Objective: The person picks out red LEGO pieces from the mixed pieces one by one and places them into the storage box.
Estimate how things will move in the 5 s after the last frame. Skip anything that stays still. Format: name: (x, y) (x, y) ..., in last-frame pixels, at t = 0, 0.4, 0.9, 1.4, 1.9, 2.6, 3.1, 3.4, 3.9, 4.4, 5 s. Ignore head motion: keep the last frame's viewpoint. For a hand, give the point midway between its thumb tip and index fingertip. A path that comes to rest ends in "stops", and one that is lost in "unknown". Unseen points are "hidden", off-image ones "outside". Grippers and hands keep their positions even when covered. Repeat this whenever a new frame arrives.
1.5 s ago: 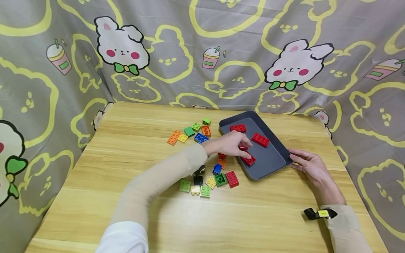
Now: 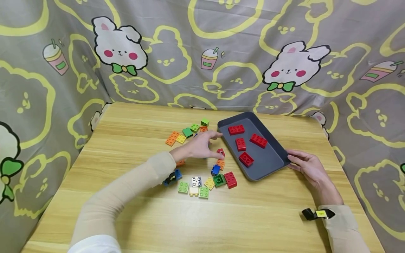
small red LEGO piece: (221, 153) (221, 153) (220, 154) (223, 152) (227, 145) (232, 133) (232, 134) (232, 135) (234, 135) (233, 138) (232, 140)
left hand: (224, 146) (225, 154) (226, 157) (227, 155) (231, 148) (236, 134) (236, 136) (237, 137) (239, 139) (238, 141) (237, 134)

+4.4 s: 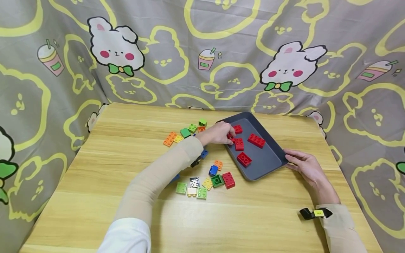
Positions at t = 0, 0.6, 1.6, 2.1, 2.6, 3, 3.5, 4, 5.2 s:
red rectangular LEGO brick: (228, 180) (228, 180) (228, 180) (228, 180) (229, 180) (229, 180) (232, 181) (235, 180) (255, 160)
left hand: (236, 141) (235, 134) (230, 165) (234, 179) (233, 186) (233, 187) (236, 188) (240, 186) (260, 164)

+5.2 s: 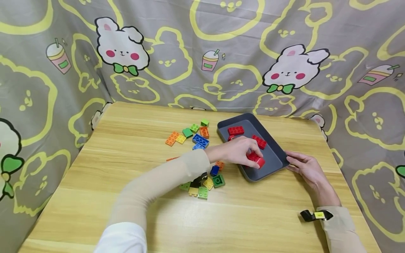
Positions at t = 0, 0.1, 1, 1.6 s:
red rectangular LEGO brick: (256, 160) (257, 160) (268, 156) (266, 159)
left hand: (262, 165) (263, 165) (273, 162) (270, 164)

